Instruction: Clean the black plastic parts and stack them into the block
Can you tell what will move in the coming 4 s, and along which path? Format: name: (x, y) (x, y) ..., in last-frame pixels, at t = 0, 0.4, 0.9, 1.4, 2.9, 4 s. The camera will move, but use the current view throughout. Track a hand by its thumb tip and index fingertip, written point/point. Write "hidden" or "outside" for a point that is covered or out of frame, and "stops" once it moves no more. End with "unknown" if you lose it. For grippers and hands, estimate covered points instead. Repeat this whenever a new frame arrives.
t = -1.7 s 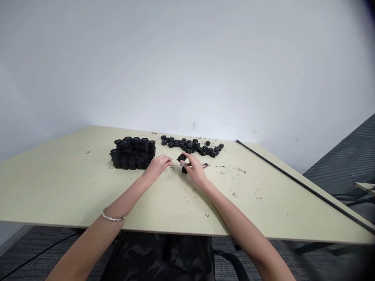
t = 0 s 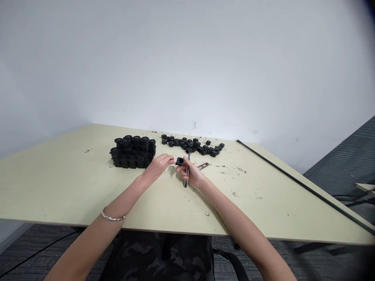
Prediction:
black plastic part: (180, 162) (181, 161) (181, 162) (180, 163) (172, 161) (172, 160)
slim silver utility knife: (187, 170) (186, 170) (186, 171) (186, 171) (186, 167) (181, 164)
right hand: (183, 156)/(180, 163) (183, 156)/(180, 162) (183, 155)/(180, 164) (183, 155)/(179, 165) (182, 156)/(177, 158) (175, 165)/(174, 159)

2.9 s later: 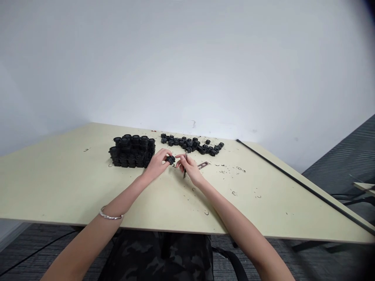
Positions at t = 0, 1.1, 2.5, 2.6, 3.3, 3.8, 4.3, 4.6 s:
slim silver utility knife: (185, 166) (180, 163) (187, 158) (188, 158) (185, 159) (182, 161) stops
right hand: (181, 155)/(176, 157) (174, 164)/(173, 158) (184, 155)/(180, 156) (185, 155)/(180, 156) (182, 159)/(183, 157) (179, 161)/(180, 161) stops

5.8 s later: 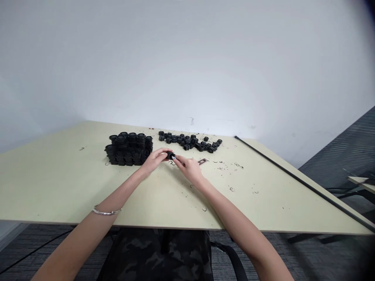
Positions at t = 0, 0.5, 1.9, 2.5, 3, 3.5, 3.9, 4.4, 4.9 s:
black plastic part: (170, 156) (170, 155) (169, 159) (167, 160) (167, 159) (167, 162) (167, 163) (163, 166) (168, 164)
slim silver utility knife: (176, 159) (178, 161) (177, 164) (176, 164) (174, 164) (176, 166) (176, 164) (170, 167) (177, 160)
left hand: (168, 154)/(173, 151) (169, 153)/(173, 150) (169, 152)/(172, 157) (167, 151)/(169, 159) (168, 152)/(170, 158) (170, 153)/(170, 161) (170, 153)/(169, 164) (164, 150)/(163, 170) (174, 160)/(174, 156)
right hand: (174, 160)/(173, 159) (174, 160)/(173, 152) (171, 164)/(171, 157) (171, 165)/(171, 159) (168, 164)/(167, 169) (169, 166)/(170, 167) (171, 166)/(173, 160) (168, 169)/(166, 162) (175, 160)/(174, 160)

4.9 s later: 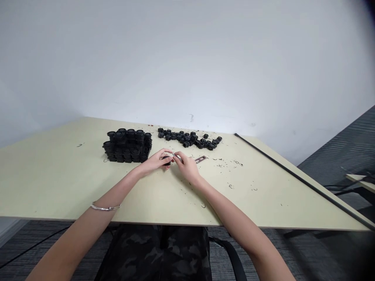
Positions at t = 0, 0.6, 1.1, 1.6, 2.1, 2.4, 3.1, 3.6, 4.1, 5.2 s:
black plastic part: (166, 161) (165, 158) (171, 159) (168, 159) (163, 152) (151, 139) (128, 139) hidden hidden hidden
left hand: (173, 156)/(173, 153) (166, 150)/(169, 154) (170, 158)/(172, 154) (170, 151)/(169, 160) (163, 144)/(159, 155) (153, 139)/(149, 138) (133, 142)/(128, 132) (133, 141)/(133, 140) (134, 141)/(133, 142) (133, 139)/(127, 131)
right hand: (174, 157)/(173, 157) (170, 161)/(171, 157) (174, 161)/(172, 158) (172, 161)/(171, 160) (173, 158)/(173, 154) (174, 158)/(174, 156) (173, 160)/(173, 159) (173, 160)/(174, 160) (174, 159)/(176, 159) (184, 156)/(188, 161)

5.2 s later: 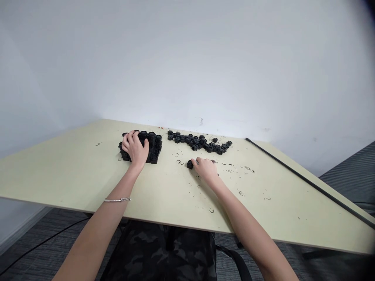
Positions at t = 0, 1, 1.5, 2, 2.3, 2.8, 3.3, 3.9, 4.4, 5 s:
black plastic part: (190, 165) (186, 159) (184, 159) (181, 157) (176, 153) (178, 153) (178, 152) (176, 153) (177, 154) (177, 166)
slim silver utility knife: hidden (189, 157) (192, 166) (193, 164) (191, 160) (188, 157) (187, 156) (185, 160) (186, 157) (185, 165)
left hand: (145, 141)/(141, 133) (181, 165)/(181, 154) (183, 166)/(185, 156) (180, 162)/(182, 154) (176, 157)/(177, 150) (177, 158)/(177, 151) (177, 157)/(178, 149) (175, 156)/(177, 150) (176, 157)/(181, 149) (180, 172)/(180, 165)
right hand: (193, 159)/(197, 164) (188, 153)/(189, 166) (187, 152)/(183, 164) (191, 153)/(186, 158) (191, 153)/(184, 158) (188, 158)/(186, 157) (188, 157)/(184, 157) (184, 159)/(182, 163) (187, 156)/(185, 161) (183, 165)/(186, 168)

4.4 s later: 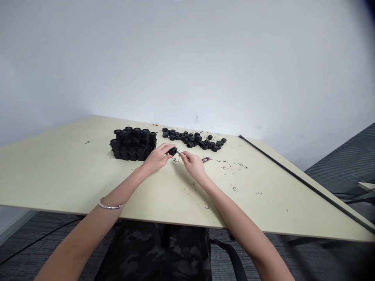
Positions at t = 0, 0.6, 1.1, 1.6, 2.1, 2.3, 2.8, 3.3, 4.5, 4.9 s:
black plastic part: (172, 151) (172, 164) stops
slim silver utility knife: (181, 155) (180, 163) (180, 163) (180, 164) (181, 164) (181, 164) (181, 164) (181, 164) (181, 166) (180, 163)
left hand: (171, 155)/(176, 146) (175, 169)/(175, 162) (174, 168)/(175, 163) stops
right hand: (182, 154)/(180, 159) (179, 162)/(181, 166) (180, 163)/(179, 165) (181, 165)/(180, 166) (180, 164)/(180, 165) (181, 165)/(181, 166) (181, 165)/(180, 167) (182, 165)/(179, 167) (180, 167)/(178, 168) (183, 166)/(180, 165)

